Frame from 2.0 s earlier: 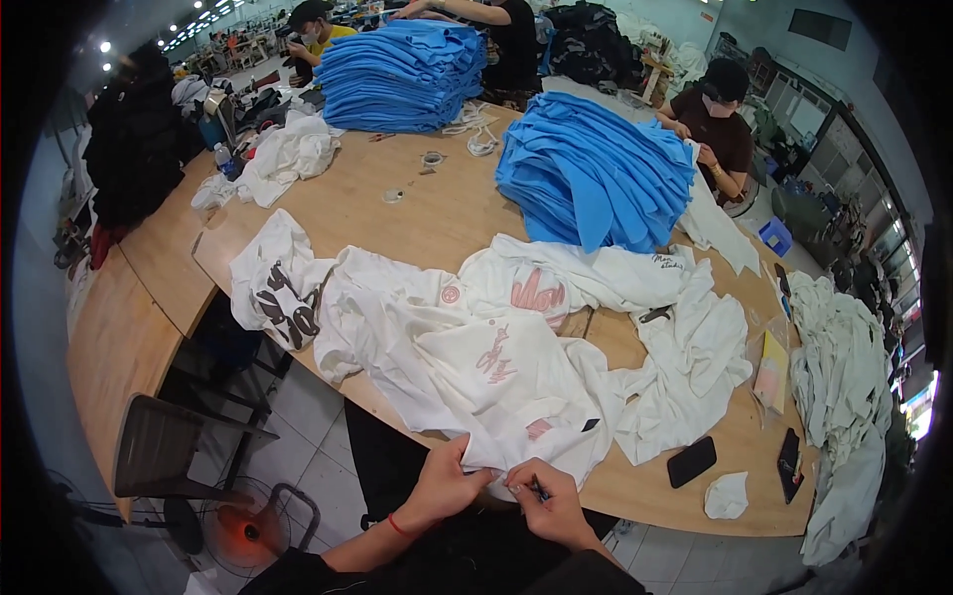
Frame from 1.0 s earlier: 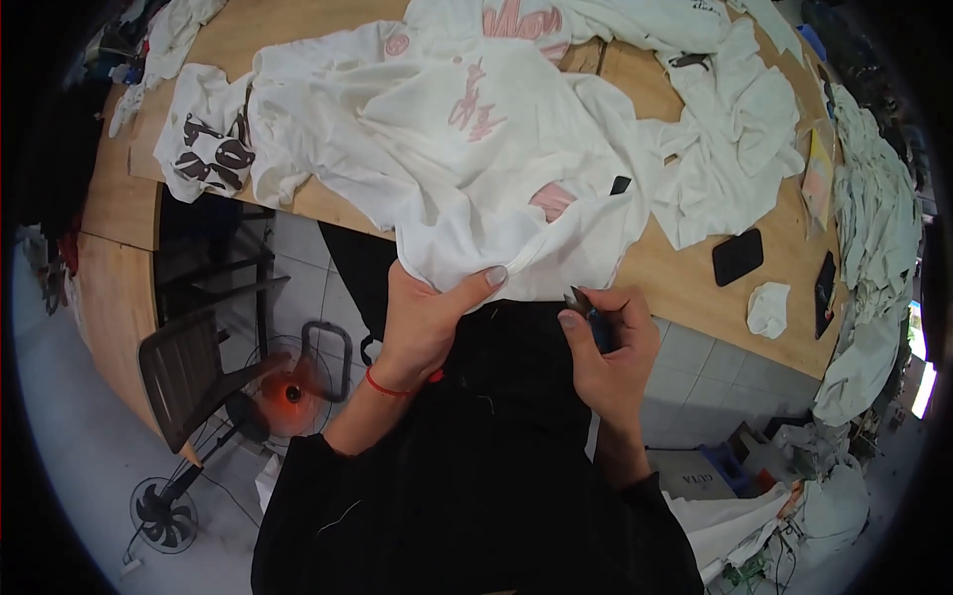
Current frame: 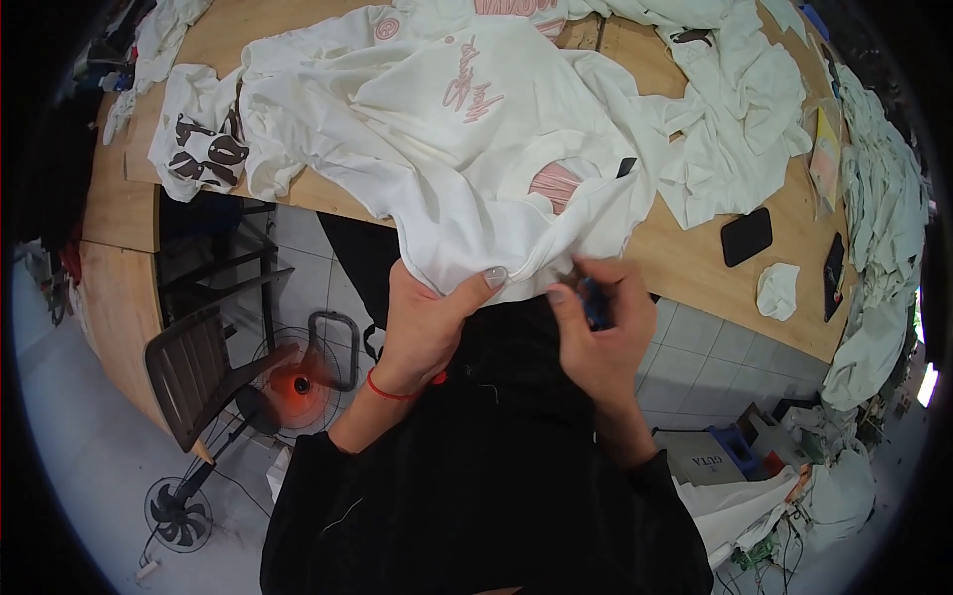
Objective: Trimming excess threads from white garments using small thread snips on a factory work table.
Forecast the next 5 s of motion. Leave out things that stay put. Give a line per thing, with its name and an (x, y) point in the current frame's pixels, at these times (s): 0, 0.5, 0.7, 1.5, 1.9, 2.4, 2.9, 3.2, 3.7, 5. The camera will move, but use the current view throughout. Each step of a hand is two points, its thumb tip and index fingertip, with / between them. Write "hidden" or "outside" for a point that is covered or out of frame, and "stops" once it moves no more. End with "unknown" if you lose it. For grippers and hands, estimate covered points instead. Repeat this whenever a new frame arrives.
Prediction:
blue-handled thread snips: (588, 295) (576, 328) (576, 315) (533, 297) (614, 258) (608, 269) (590, 296) (577, 295) (581, 301) (588, 290)
left hand: (493, 270)/(485, 223) (461, 259)/(505, 228) (461, 246)/(506, 215) (429, 238)/(507, 205) (489, 234)/(486, 193) (507, 246)/(508, 246) (516, 267)/(515, 256) (509, 278)/(509, 264) (505, 278)/(506, 263) (502, 282)/(505, 265)
right hand: (549, 286)/(570, 272) (516, 308)/(546, 261) (543, 282)/(549, 251) (512, 282)/(515, 260) (575, 239)/(565, 236) (566, 248)/(558, 252) (545, 266)/(551, 255) (542, 265)/(549, 262) (539, 273)/(545, 253) (543, 276)/(551, 274)

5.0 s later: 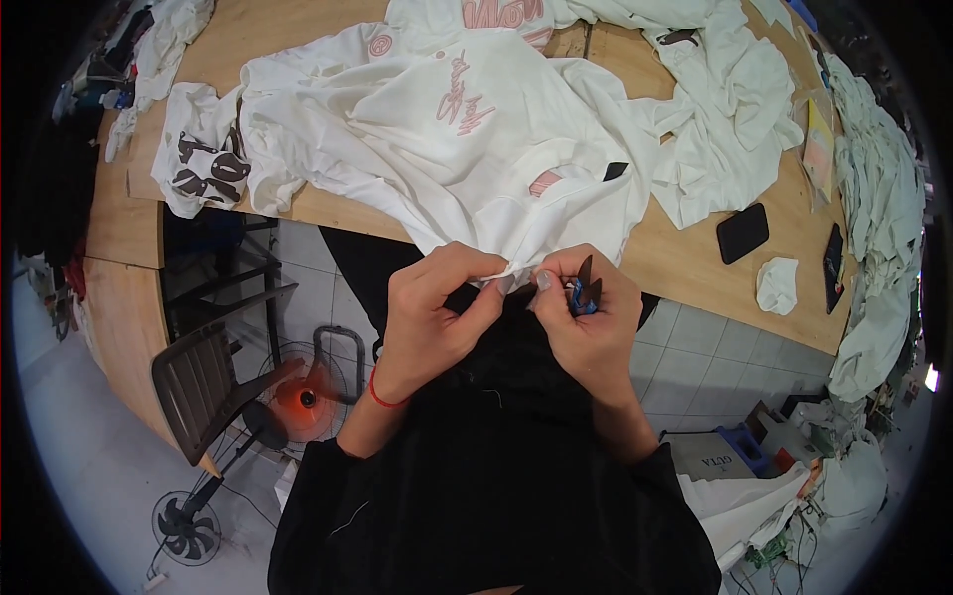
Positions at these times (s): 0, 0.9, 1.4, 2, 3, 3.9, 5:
blue-handled thread snips: (584, 292) (580, 296) (581, 300) (567, 307) (578, 280) (542, 309) (582, 321)
left hand: (499, 287)/(501, 270) (507, 290)/(509, 279) (497, 276)/(497, 265) (503, 282)/(503, 271) (500, 270)/(500, 261) (497, 270)/(499, 265) (476, 302)/(477, 302)
right hand: (539, 280)/(547, 277) (539, 280)/(544, 283) (536, 281)/(536, 277) (534, 289)/(540, 285) (521, 273)/(532, 260) (518, 290)/(512, 278) (553, 284)/(550, 269)

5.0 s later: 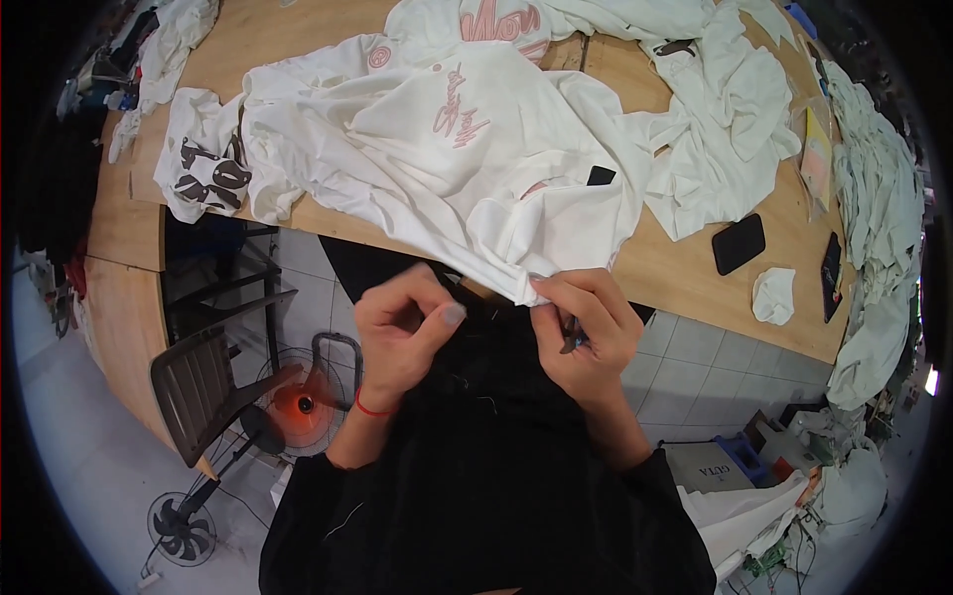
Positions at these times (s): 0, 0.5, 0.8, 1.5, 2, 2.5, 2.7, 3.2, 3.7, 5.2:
blue-handled thread snips: (572, 333) (519, 363) (533, 337) (553, 313) (541, 307) (550, 303) (547, 298) (554, 297) (548, 305) (545, 322)
left hand: (468, 314)/(469, 313) (476, 281)/(469, 245) (483, 299)/(463, 245) (474, 304)/(444, 230) (487, 313)/(459, 236) (492, 319)/(463, 239) (490, 321)/(461, 239) (485, 324)/(464, 244) (490, 295)/(488, 272) (487, 301)/(485, 271)
right hand: (544, 297)/(540, 283) (504, 342)/(490, 321) (519, 319)/(500, 281) (517, 300)/(525, 297) (495, 303)/(519, 300) (509, 294)/(521, 304) (513, 287)/(523, 298) (514, 300)/(522, 307) (517, 303)/(523, 312) (515, 298)/(521, 288)

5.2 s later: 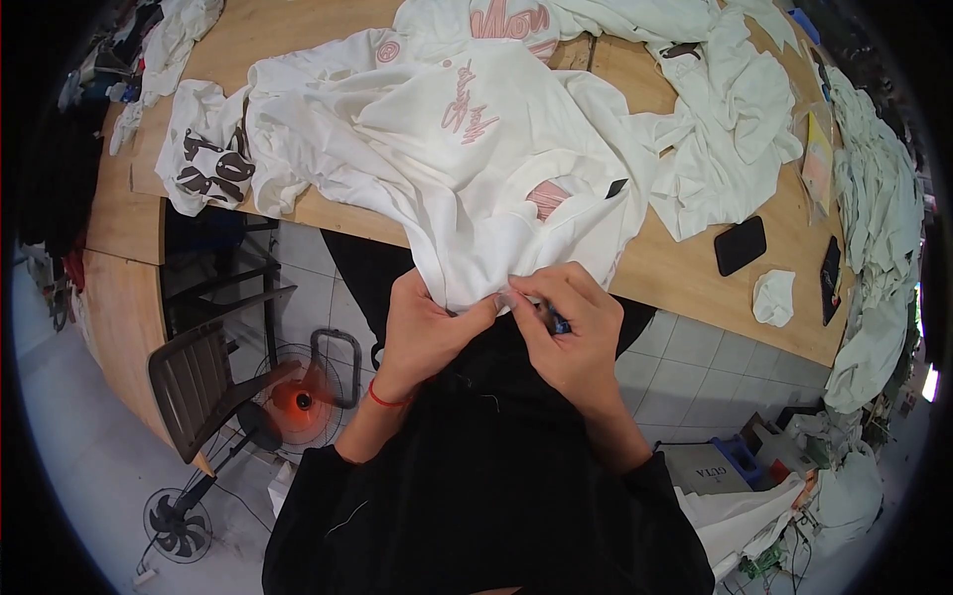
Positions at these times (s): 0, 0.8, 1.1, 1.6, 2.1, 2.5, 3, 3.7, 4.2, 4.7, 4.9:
blue-handled thread snips: (552, 318) (548, 319) (553, 310) (552, 317) (565, 296) (584, 292) (550, 306) (543, 309) (573, 284) (601, 283) (565, 303)
left hand: (495, 297)/(492, 267) (501, 288)/(483, 246) (505, 303)/(484, 248) (492, 289)/(475, 239) (500, 295)/(484, 242) (492, 289)/(468, 233) (497, 291)/(473, 233) (501, 287)/(475, 228) (506, 290)/(479, 229) (498, 287)/(467, 224) (501, 290)/(472, 232)
right hand: (522, 294)/(529, 284) (521, 297)/(514, 279) (524, 293)/(524, 284) (518, 295)/(517, 279) (524, 286)/(525, 288) (544, 279)/(545, 282) (524, 289)/(526, 283) (518, 289)/(517, 280) (534, 271)/(530, 280) (558, 266)/(559, 276) (528, 283)/(530, 278)

